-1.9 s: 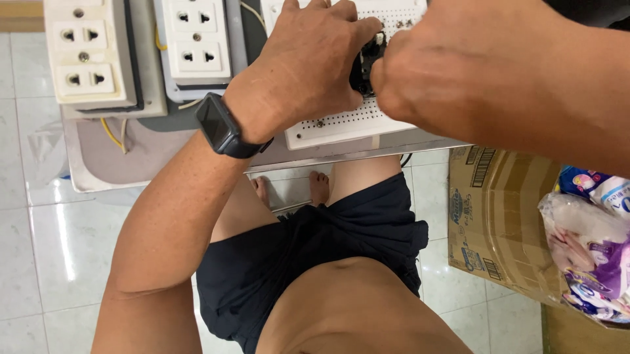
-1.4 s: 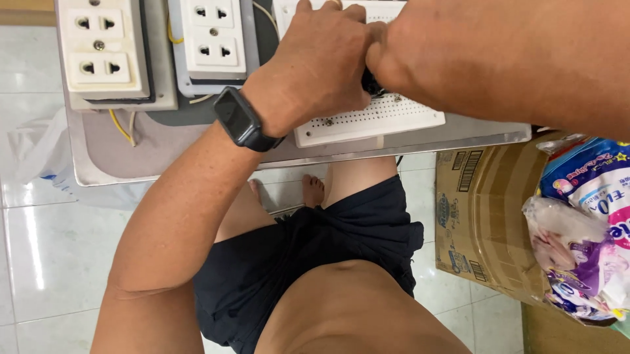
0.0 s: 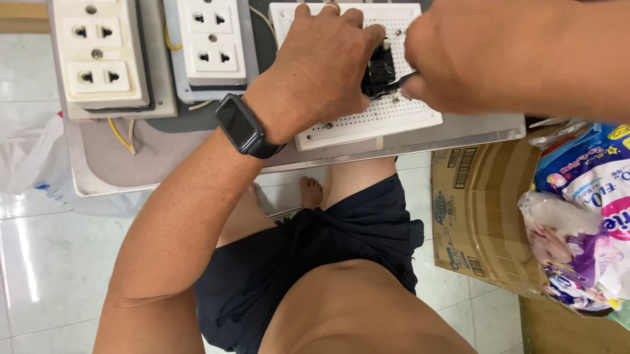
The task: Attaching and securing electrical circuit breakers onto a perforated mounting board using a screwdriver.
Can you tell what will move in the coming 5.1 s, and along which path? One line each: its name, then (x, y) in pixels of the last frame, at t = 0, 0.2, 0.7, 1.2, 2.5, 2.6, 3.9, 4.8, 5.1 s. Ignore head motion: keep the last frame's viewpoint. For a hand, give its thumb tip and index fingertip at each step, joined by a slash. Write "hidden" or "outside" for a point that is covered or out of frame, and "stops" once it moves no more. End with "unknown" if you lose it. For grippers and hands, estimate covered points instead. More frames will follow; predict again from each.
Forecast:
precision screwdriver with blue cap: (406, 80) (405, 80) (404, 80) (402, 79) hidden hidden (401, 27) (399, 22) (398, 20)
left hand: (364, 93)/(369, 43) (364, 92)/(367, 45) (364, 91)/(368, 46) (363, 94)/(368, 47) (362, 91)/(366, 47) (362, 91)/(366, 46) (370, 109)/(354, 21) (366, 118)/outside (351, 132)/(312, 25)
right hand: (412, 82)/(453, 61) (452, 53)/(443, 65) (433, 72)/(451, 77) (446, 77)/(465, 80) (421, 77)/(455, 73) (402, 80)/(457, 64) (431, 16)/(445, 25) outside/(412, 5) (410, 27)/outside

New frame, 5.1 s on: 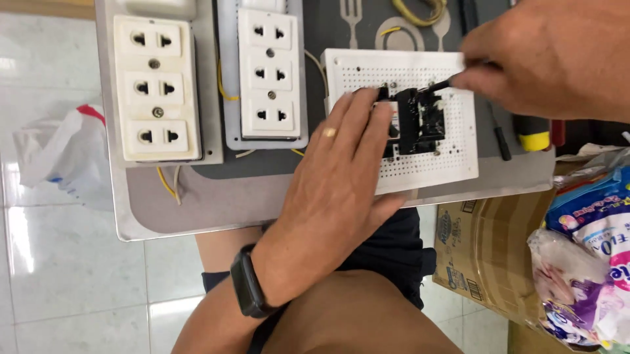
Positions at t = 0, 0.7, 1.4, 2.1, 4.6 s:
black circuit breaker with white label: (420, 120) (420, 120) (420, 120) (420, 120) (433, 105)
precision screwdriver with blue cap: (455, 80) (449, 82) (443, 84) (455, 93) hidden
left hand: (401, 197)/(388, 106) (391, 196)/(392, 122) (395, 199)/(398, 125) (397, 202)/(399, 135) (500, 147)/(500, 88)
right hand: (467, 90)/(483, 64) (501, 69)/(492, 83) (442, 67)/(494, 41) (470, 86)/(517, 78) (515, 173)/(495, 175)

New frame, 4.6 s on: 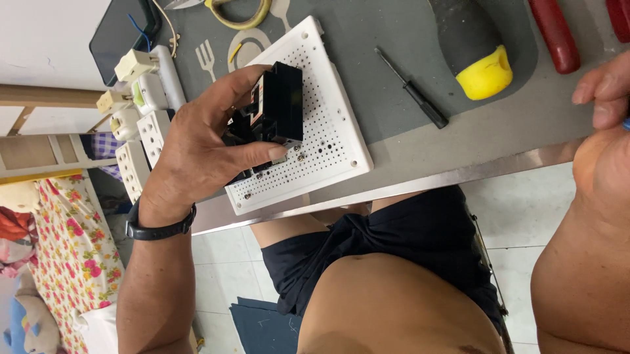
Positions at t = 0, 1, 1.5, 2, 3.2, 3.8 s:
black circuit breaker with white label: (279, 104) (296, 106) (302, 109) (307, 108) (305, 110) (301, 110)
precision screwdriver with blue cap: hidden hidden hidden (544, 19) (293, 22) (320, 6)
left hand: (287, 150)/(275, 75) (306, 155)/(278, 75) (317, 155)/(282, 80) (319, 155)/(284, 77) (327, 163)/(254, 56) (326, 167)/(259, 61)

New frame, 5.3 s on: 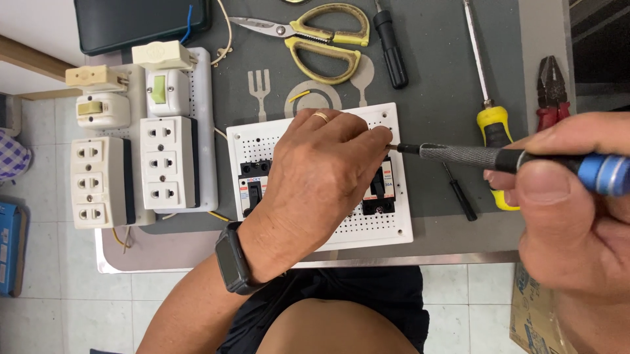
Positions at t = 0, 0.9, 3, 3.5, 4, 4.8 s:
precision screwdriver with blue cap: (512, 160) hidden hidden hidden hidden (399, 121)
left hand: (373, 132)/(367, 154) (383, 147)/(383, 146) (370, 211)/(361, 141) stops

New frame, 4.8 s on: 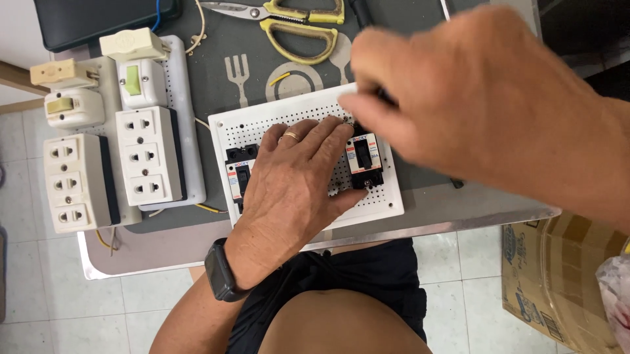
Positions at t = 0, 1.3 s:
black circuit breaker with white label: (363, 155) (368, 168)
left hand: (363, 195)/(349, 126) (372, 197)/(362, 140)
right hand: (349, 99)/(396, 96) (420, 100)/(412, 60)

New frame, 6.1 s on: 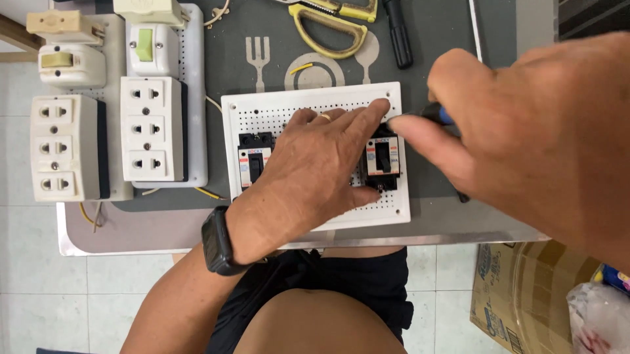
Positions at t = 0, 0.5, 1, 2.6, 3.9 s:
precision screwdriver with blue cap: (433, 115) (415, 108) (439, 130) (437, 179) hidden
left hand: (373, 199)/(381, 105) (373, 199)/(384, 111) (372, 196)/(385, 117) (377, 197)/(384, 134) (372, 194)/(402, 135)
right hand: (401, 116)/(498, 122) (390, 100)/(469, 103) (441, 88)/(485, 148) (396, 184)/(429, 177) (521, 214)/(580, 216)

